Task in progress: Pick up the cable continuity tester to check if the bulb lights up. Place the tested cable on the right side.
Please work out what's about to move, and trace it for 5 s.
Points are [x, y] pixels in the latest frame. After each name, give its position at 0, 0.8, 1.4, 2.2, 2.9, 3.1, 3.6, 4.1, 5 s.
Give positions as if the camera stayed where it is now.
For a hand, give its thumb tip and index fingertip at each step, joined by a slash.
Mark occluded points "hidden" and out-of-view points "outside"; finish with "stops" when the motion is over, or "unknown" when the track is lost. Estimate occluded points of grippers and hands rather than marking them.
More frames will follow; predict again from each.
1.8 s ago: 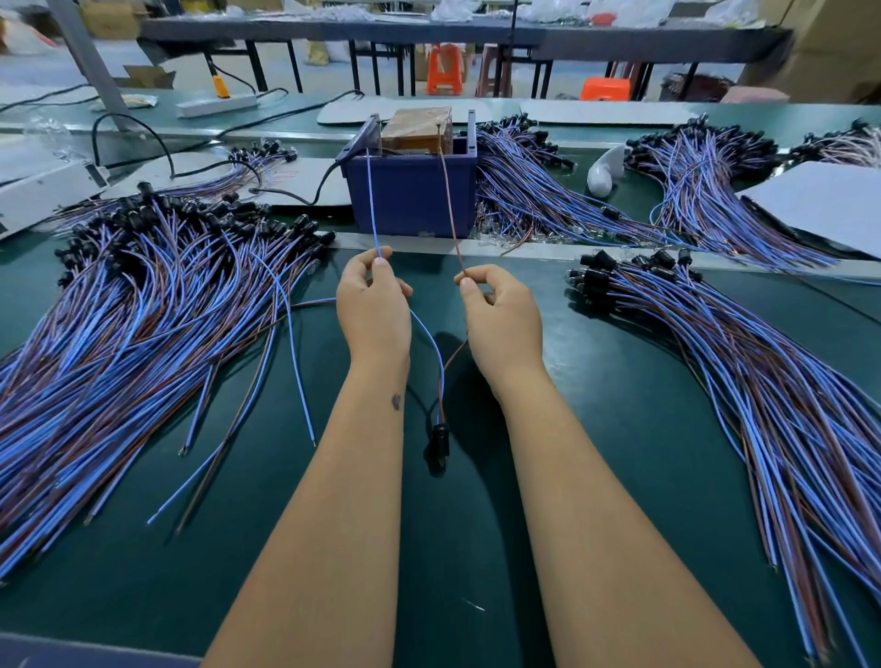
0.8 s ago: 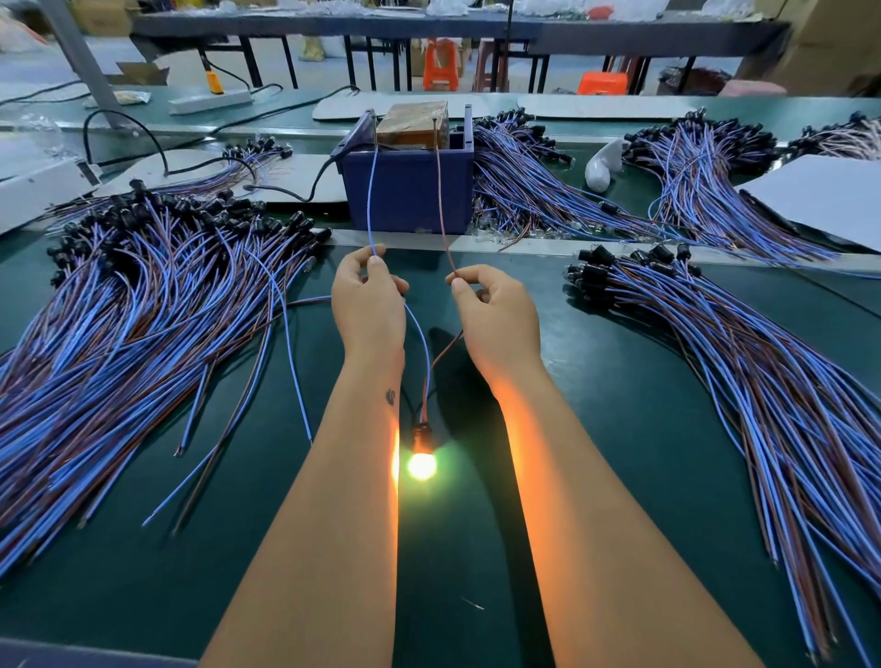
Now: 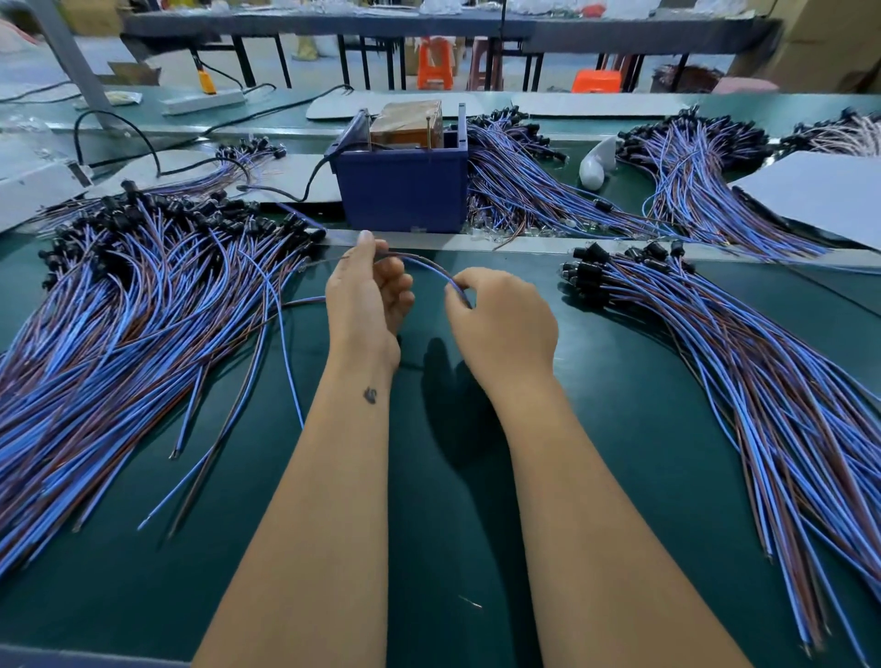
blue and brown cable with bulb socket: [420, 260] [428, 247] [485, 279] [779, 332] hidden hidden hidden hidden hidden
blue and brown cable with bulb socket: [295, 303] [295, 303] [295, 303] [295, 303] [342, 295] [458, 261] [483, 274] [447, 287] [401, 317]
left hand: [370, 238]/[386, 251] [373, 234]/[398, 232] [462, 248]/[495, 257] [470, 309]/[491, 277] [446, 268]/[466, 245] [497, 260]/[533, 306] [424, 270]/[446, 283] [446, 274]/[464, 280] [389, 267]/[412, 266]
right hand: [457, 280]/[451, 288] [467, 266]/[449, 247] [556, 240]/[557, 206] [613, 267]/[616, 235] [493, 264]/[465, 270] [503, 255]/[485, 273] [485, 276]/[473, 269] [449, 294]/[438, 297] [468, 276]/[463, 282]

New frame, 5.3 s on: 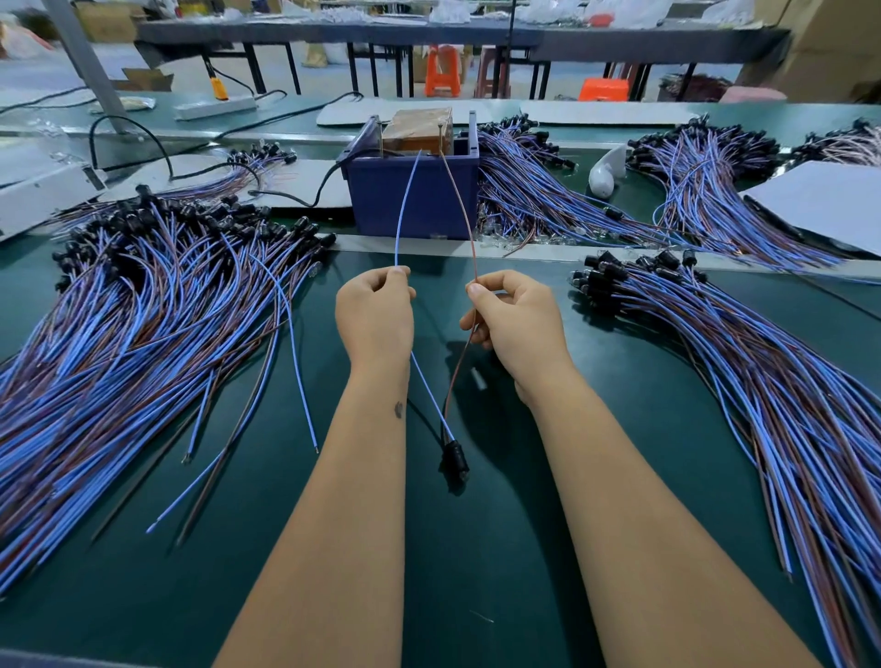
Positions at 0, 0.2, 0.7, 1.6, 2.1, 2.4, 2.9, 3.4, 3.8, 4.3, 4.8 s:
blue and brown cable with bulb socket: [407, 324] [403, 326] [397, 321] [450, 298] [434, 257] [459, 280] [561, 327] [866, 371] hidden hidden hidden
left hand: [390, 273]/[409, 267] [386, 274]/[403, 268] [375, 275]/[392, 269] [448, 265]/[467, 265] [395, 246]/[408, 248] [413, 269]/[430, 276] [578, 315]/[593, 329] [623, 380]/[667, 382] [403, 297]/[416, 277] [335, 316]/[321, 285] [316, 290]/[310, 302]
right hand: [474, 285]/[469, 291] [475, 286]/[468, 292] [475, 287]/[467, 293] [459, 285]/[451, 289] [476, 278]/[474, 284] [507, 270]/[486, 252] [607, 269]/[602, 241] [728, 280]/[708, 258] [455, 300]/[434, 294] [447, 312]/[427, 311] [447, 312]/[426, 314]

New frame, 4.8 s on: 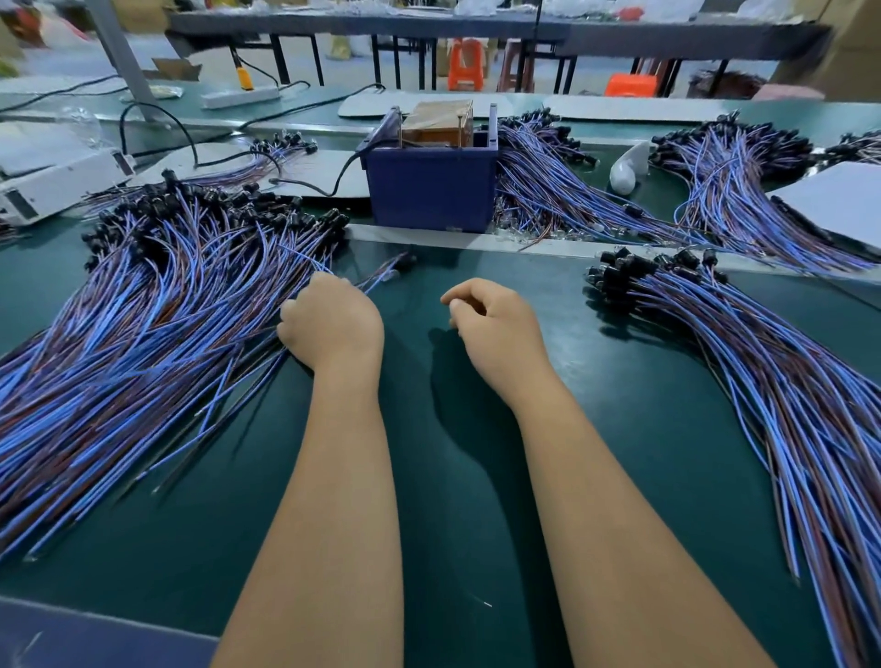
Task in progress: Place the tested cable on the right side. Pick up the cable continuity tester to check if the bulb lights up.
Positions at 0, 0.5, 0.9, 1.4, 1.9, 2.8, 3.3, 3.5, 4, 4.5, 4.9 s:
blue and brown cable with bulb socket: [296, 324] [378, 284] [378, 284] [448, 301] [511, 254] [477, 281] [437, 329] [429, 326] [416, 321] [422, 319] [428, 319]
left hand: [331, 278]/[326, 289] [309, 294]/[252, 232] [379, 285]/[386, 251] [438, 294]/[448, 295] [451, 267]/[462, 281] [477, 272]/[498, 271] [422, 277]/[446, 263] [409, 258]/[429, 254] [377, 262]/[388, 233] [402, 257]/[412, 230] [411, 256]/[424, 231]
right hand: [460, 304]/[439, 304] [450, 309]/[441, 285] [453, 312]/[443, 297] [477, 303]/[468, 271] [532, 289]/[523, 269] [503, 266]/[483, 276] [521, 265]/[503, 274] [503, 267]/[481, 275] [513, 258]/[490, 254] [484, 258]/[466, 251] [469, 263]/[454, 257]

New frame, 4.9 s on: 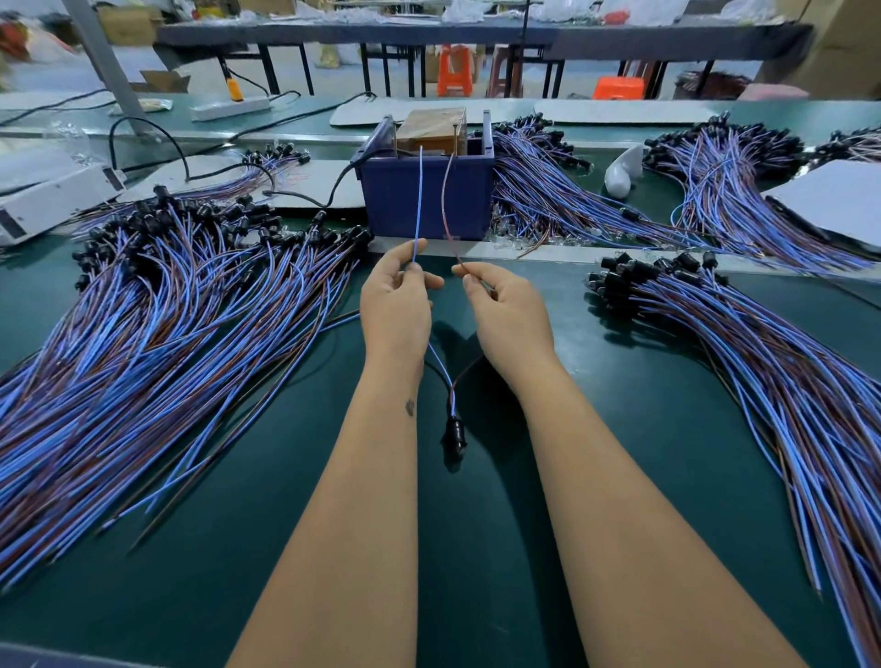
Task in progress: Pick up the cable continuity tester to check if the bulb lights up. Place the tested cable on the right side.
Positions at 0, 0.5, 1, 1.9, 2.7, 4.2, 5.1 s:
blue and brown cable with bulb socket: [428, 331] [425, 332] [424, 334] [422, 331] [430, 319] [460, 280] [818, 345]
left hand: [409, 266]/[421, 241] [401, 270]/[412, 247] [393, 270]/[402, 251] [389, 273]/[399, 251] [417, 263]/[429, 247] [420, 263]/[433, 268] [583, 349]/[620, 344]
right hand: [469, 273]/[453, 266] [472, 275]/[455, 265] [478, 273]/[461, 262] [479, 272]/[463, 259] [485, 269]/[467, 263] [528, 245]/[519, 235] [698, 262]/[698, 230]

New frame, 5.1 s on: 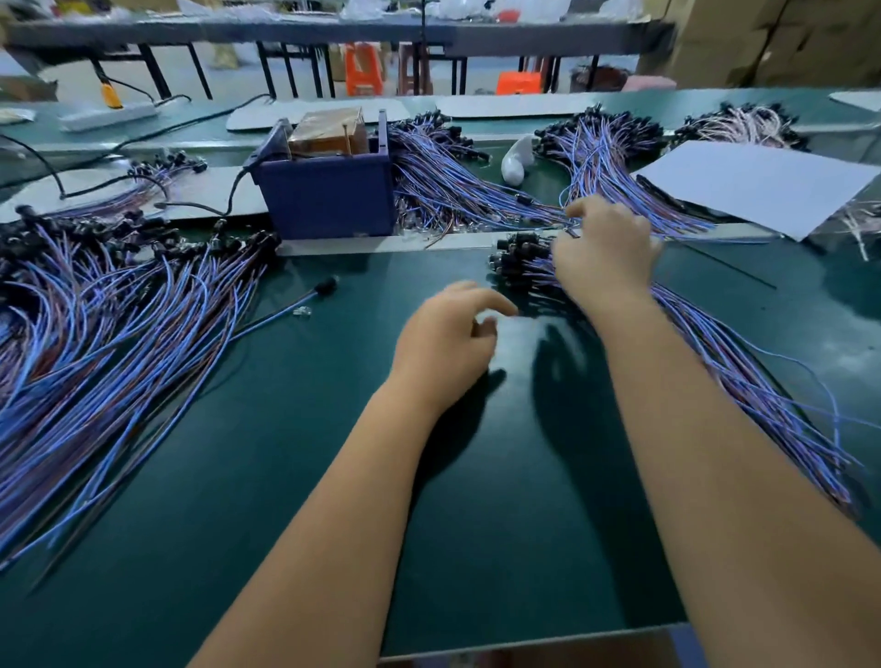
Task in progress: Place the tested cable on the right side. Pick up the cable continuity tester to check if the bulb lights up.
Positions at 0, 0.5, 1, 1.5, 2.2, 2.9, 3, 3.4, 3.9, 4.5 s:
blue and brown cable with bulb socket: [241, 333] [233, 338] [251, 311] [407, 275] [386, 323] [401, 318] [403, 317] stops
left hand: [482, 324]/[512, 314] [302, 323]/[303, 283] [325, 269]/[334, 255] [403, 269]/[401, 322] [349, 276]/[377, 282] [319, 283]/[341, 273] [314, 274]/[336, 266] [307, 271]/[320, 255] [297, 273]/[309, 258] [296, 272]/[304, 257]
right hand: [570, 236]/[569, 209] [390, 307]/[380, 296] [392, 286]/[372, 290] [405, 258]/[385, 262] [353, 293]/[348, 298] [394, 265]/[380, 268] [402, 261]/[388, 262] [416, 260]/[403, 262] [409, 260]/[397, 262] [410, 258]/[396, 258]

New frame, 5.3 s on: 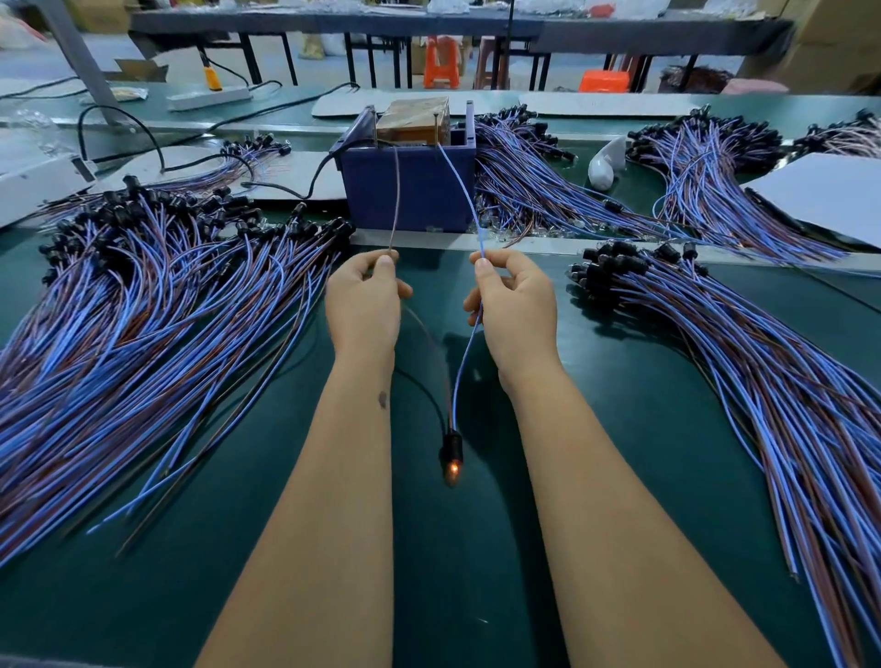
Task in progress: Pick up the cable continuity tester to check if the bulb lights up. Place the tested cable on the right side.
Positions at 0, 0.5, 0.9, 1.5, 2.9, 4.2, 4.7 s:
blue and brown cable with bulb socket: [478, 318] [436, 289] [420, 266] [510, 284] hidden hidden hidden
small bunch of blue and brown cables with bulb sockets: hidden hidden hidden hidden hidden [319, 268] [366, 245]
left hand: [382, 259]/[400, 254] [419, 249]/[429, 257] [348, 232]/[364, 231] [482, 255]/[494, 263] [344, 315]/[323, 278] [376, 229]/[382, 237] [395, 248]/[385, 216]
right hand: [484, 261]/[470, 258] [432, 284]/[423, 297] [434, 288]/[438, 300] [581, 249]/[598, 225] [440, 302]/[422, 303] [467, 267]/[445, 283] [489, 263]/[491, 239]

